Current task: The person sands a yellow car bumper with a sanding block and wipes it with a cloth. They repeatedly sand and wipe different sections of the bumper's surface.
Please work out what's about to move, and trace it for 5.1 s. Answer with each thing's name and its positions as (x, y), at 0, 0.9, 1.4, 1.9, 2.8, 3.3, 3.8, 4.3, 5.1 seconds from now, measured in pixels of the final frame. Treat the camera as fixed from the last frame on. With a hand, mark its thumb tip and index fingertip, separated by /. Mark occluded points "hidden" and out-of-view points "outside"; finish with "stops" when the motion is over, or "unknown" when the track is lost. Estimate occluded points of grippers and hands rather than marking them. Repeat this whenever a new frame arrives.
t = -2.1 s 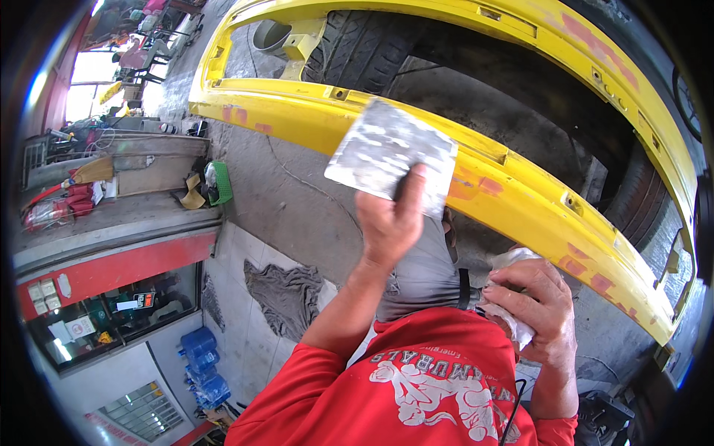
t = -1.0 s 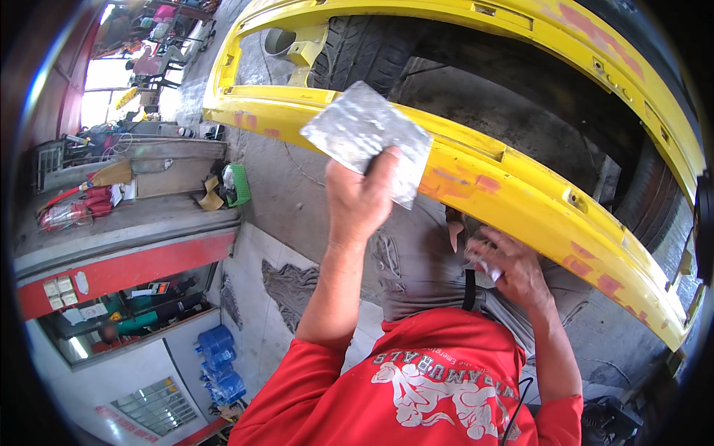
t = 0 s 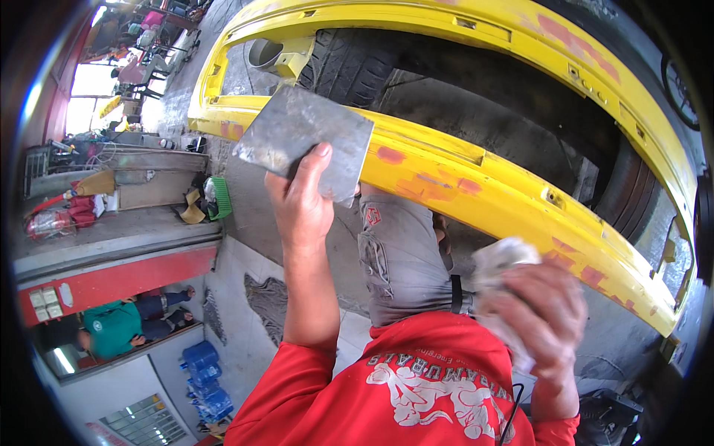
square metal putty spreader: (305, 143) (258, 191) (258, 189) (253, 188) (271, 181) (269, 193) (266, 190) (276, 194) (275, 200)
white cloth: (504, 288) (399, 130) (357, 121) (448, 163) (508, 182) (399, 137) (405, 136) (462, 155) (434, 154)
left hand: (322, 152)/(317, 135) (263, 196)/(256, 174) (262, 194)/(256, 175) (258, 199)/(248, 177) (275, 191)/(259, 166) (284, 209)/(260, 177) (283, 206)/(265, 181) (293, 212)/(270, 178) (294, 213)/(284, 192)
right hand: (488, 318)/(494, 289) (373, 154)/(368, 110) (327, 150)/(311, 113) (429, 190)/(420, 153) (486, 195)/(494, 177) (373, 152)/(377, 142) (383, 159)/(381, 144) (443, 171)/(447, 159) (433, 170)/(421, 158)

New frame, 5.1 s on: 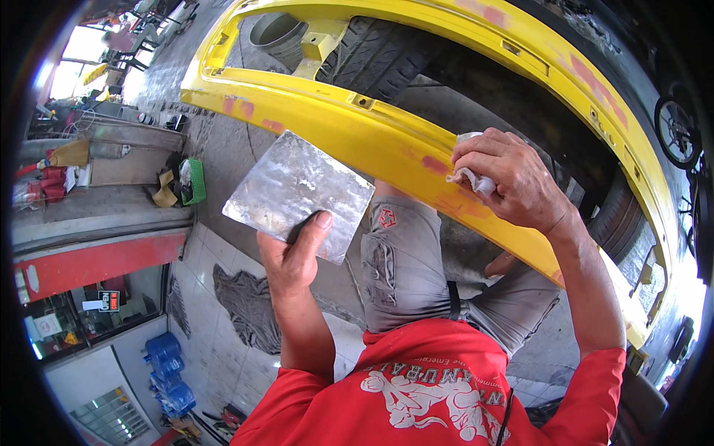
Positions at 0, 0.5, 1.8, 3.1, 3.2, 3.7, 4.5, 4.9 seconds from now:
square metal putty spreader: (299, 196) (305, 197) (308, 200) (314, 206) (313, 206) (313, 203) (317, 201) (330, 199)
white cloth: (473, 169) (467, 168) (473, 170) (479, 163) (483, 162) (471, 140) hidden hidden
left hand: (322, 213)/(310, 188) (329, 221)/(311, 186) (330, 218)/(326, 202) (337, 233)/(325, 202) (336, 233)/(325, 203) (339, 230)/(327, 200) (341, 228)/(331, 197) (355, 227)/(349, 199)
right hand: (468, 185)/(460, 172) (465, 183)/(456, 169) (473, 185)/(464, 171) (482, 176)/(466, 161) (485, 164)/(467, 147) (464, 164)/(453, 153) (476, 165)/(476, 152) (475, 172)/(474, 164)

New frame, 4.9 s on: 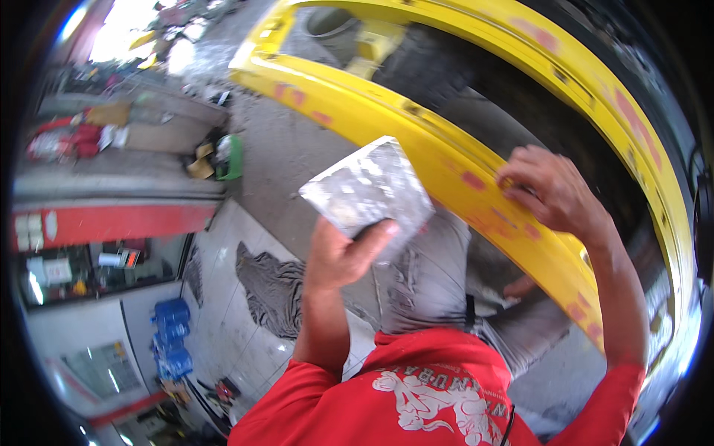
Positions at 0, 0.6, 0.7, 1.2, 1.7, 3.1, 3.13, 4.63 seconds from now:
square metal putty spreader: (369, 197) (389, 199) (389, 199) (393, 199) (395, 202) (400, 204) (398, 205) (377, 208)
left hand: (390, 228)/(388, 200) (403, 230)/(402, 203) (402, 231)/(401, 204) (406, 231)/(406, 204) (407, 233)/(407, 208) (409, 235)/(410, 212) (408, 235)/(409, 212) (392, 233)/(393, 217)

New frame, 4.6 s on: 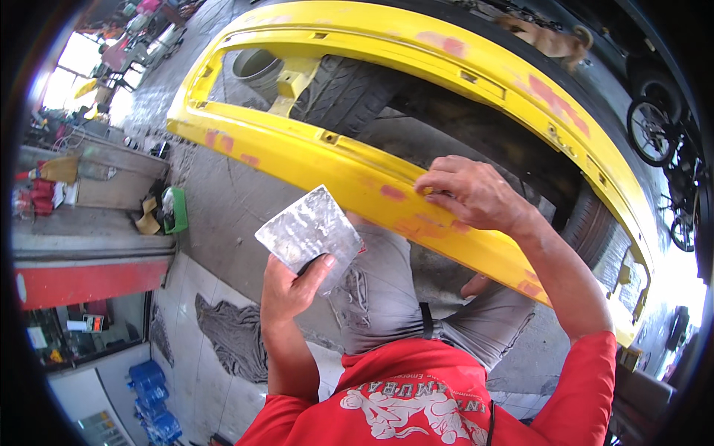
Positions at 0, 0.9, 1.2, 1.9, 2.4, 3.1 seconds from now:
square metal putty spreader: (310, 236) (331, 234) (330, 233) (312, 238) (312, 237) (301, 242)
left hand: (328, 257)/(326, 242) (343, 259)/(340, 239) (343, 259)/(340, 239) (330, 259)/(328, 242) (330, 259)/(329, 241) (320, 264)/(318, 243)
right hand: (431, 201)/(425, 190) (438, 192)/(439, 188) (439, 192)/(439, 188) (436, 197)/(436, 191) (435, 194)/(431, 185) (435, 186)/(437, 184)

